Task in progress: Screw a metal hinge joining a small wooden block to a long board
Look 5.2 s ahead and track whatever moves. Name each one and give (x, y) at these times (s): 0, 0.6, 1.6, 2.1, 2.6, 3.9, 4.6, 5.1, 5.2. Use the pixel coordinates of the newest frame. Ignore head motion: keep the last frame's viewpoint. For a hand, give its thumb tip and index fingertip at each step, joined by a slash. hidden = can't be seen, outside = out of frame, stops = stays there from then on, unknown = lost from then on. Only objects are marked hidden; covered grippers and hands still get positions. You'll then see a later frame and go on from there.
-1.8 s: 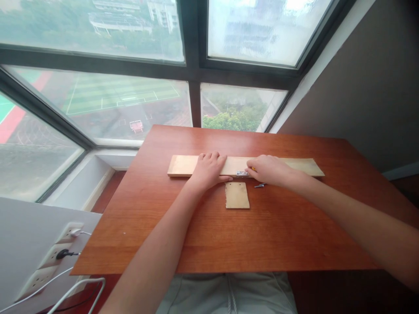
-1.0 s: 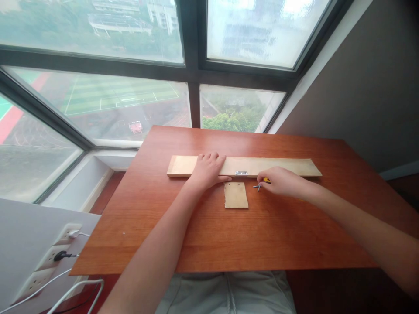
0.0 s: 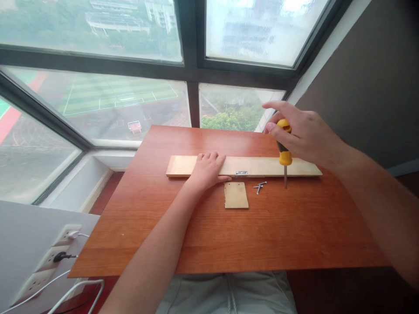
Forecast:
yellow and black screwdriver: (285, 148) (264, 143) (254, 143) (253, 145) (252, 143) (253, 145) stops
right hand: (271, 126)/(261, 109) (269, 110)/(258, 107) (260, 111)/(249, 111) (255, 114)/(249, 118) (249, 128)/(252, 114) (251, 127)/(257, 129) (250, 137)/(249, 130) (255, 129)/(254, 133) (258, 138)/(248, 128)

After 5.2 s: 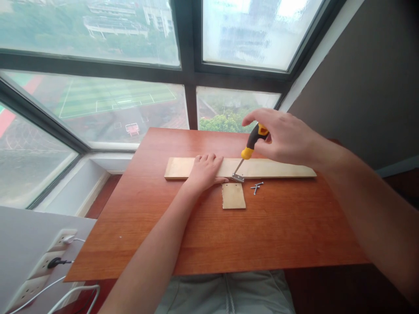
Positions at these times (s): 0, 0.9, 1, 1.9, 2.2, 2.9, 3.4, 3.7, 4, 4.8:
yellow and black screwdriver: (249, 148) (249, 148) (249, 148) (249, 148) (248, 146) (247, 146) (248, 146) (251, 148) (260, 144) (271, 159)
left hand: (228, 181)/(222, 160) (230, 179)/(222, 160) (230, 179)/(223, 160) (230, 179)/(222, 160) (230, 178)/(222, 160) (231, 177)/(223, 161) (232, 174)/(235, 174) (232, 173)/(233, 176) (234, 172)/(235, 174) (231, 169)/(230, 172)
right hand: (254, 140)/(243, 130) (252, 138)/(245, 133) (248, 133)/(249, 134) (249, 132)/(250, 133) (246, 135)/(246, 128) (252, 141)/(245, 130) (254, 143)/(245, 133) (252, 137)/(246, 129) (267, 132)/(260, 125) (285, 149)/(287, 153)

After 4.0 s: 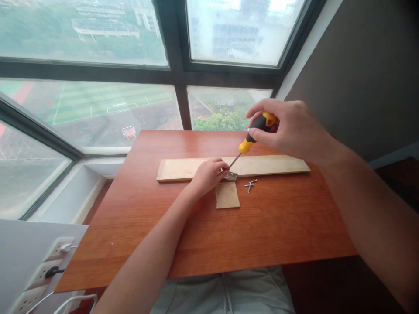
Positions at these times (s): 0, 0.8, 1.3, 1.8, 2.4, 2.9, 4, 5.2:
yellow and black screwdriver: (249, 142) (264, 156) (270, 156) (268, 155) (268, 155) (267, 155) (266, 156) (266, 145)
small square wooden block: (227, 195) (227, 195) (227, 195) (227, 195) (227, 195) (227, 195) (227, 195) (217, 190)
small metal hinge: (230, 176) (229, 172) (230, 171) (227, 168) (229, 170) (230, 171) (235, 184) (241, 188)
silver screw: (227, 171) (227, 167) hidden hidden (246, 190) stops
left hand: (227, 171)/(229, 173) (225, 168)/(224, 171) (230, 168)/(230, 170) (248, 185)/(246, 186) (226, 176)/(226, 169) (227, 174)/(228, 175) (231, 184)/(233, 186) (211, 193)/(217, 184)
right hand: (254, 130)/(247, 123) (277, 146)/(280, 149) (286, 146)/(288, 150) (283, 147)/(285, 151) (283, 147)/(285, 151) (282, 148)/(285, 151) (281, 147)/(283, 151) (276, 149)/(272, 149)

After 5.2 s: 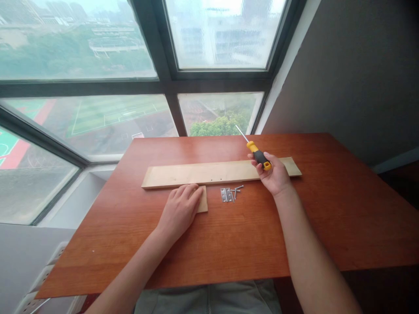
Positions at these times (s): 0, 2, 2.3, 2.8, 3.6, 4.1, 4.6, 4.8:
yellow and black screwdriver: (254, 150) hidden hidden (238, 165) (216, 178) (201, 180) (192, 181) (201, 178)
small square wooden block: (198, 199) (184, 199) (184, 199) (147, 205) (123, 200) stops
small metal hinge: (227, 194) (227, 194) (227, 194) (227, 194) (227, 194) (227, 194) (227, 194) (172, 188)
silver screw: (240, 187) (240, 187) hidden hidden (184, 181) hidden hidden hidden
left hand: (197, 200)/(204, 191) (218, 205)/(226, 187) (241, 209)/(249, 196) (200, 191)/(210, 180) (176, 185)/(183, 184) (161, 182)/(165, 180) (163, 184)/(166, 181) (175, 191)/(179, 186)

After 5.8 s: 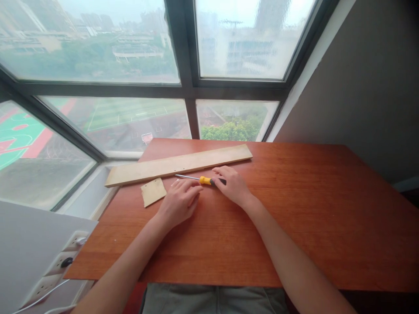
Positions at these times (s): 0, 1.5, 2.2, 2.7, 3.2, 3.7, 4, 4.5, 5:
left hand: (198, 196)/(205, 192) (238, 204)/(238, 203) (238, 203)/(238, 205) stops

